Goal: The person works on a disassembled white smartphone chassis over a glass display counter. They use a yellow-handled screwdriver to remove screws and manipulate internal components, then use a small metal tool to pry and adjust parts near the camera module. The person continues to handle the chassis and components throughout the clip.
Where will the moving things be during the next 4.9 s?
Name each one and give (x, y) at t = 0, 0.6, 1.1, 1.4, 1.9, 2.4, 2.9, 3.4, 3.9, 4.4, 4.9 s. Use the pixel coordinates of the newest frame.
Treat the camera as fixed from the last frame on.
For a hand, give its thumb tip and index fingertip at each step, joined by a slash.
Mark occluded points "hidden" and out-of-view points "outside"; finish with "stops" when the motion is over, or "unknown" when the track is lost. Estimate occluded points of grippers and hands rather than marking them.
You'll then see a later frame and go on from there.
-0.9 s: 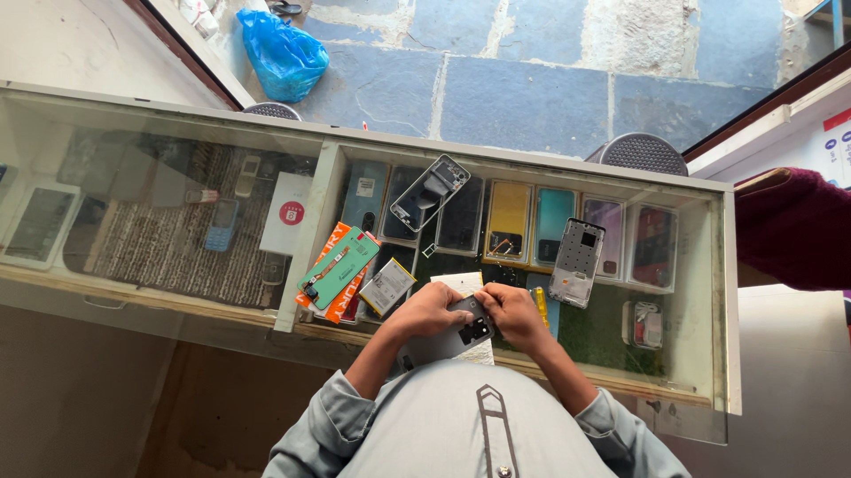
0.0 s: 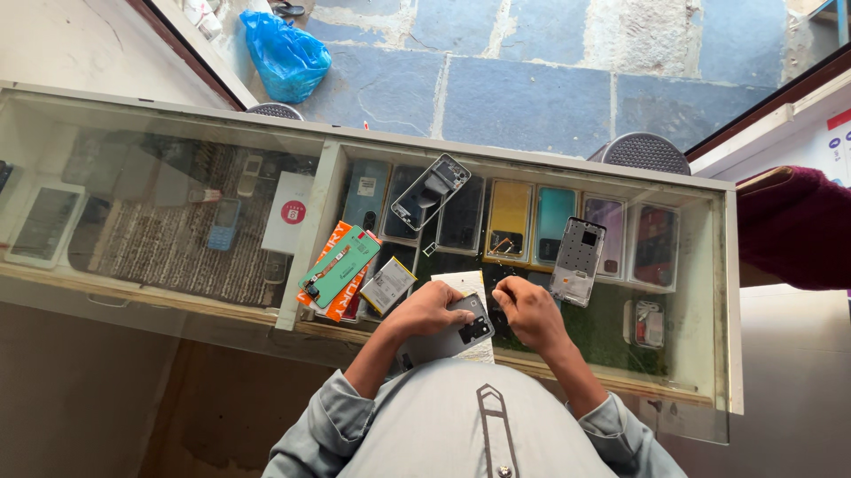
right hand: (495, 291)/(500, 293) (489, 303)/(496, 296) (480, 298)/(479, 299) (479, 295)/(479, 304) (477, 295)/(476, 298) (477, 295)/(480, 300) (476, 303)/(477, 301) (475, 296)/(487, 303) (499, 297)/(510, 309) (495, 288)/(488, 294) (481, 291)/(479, 301)

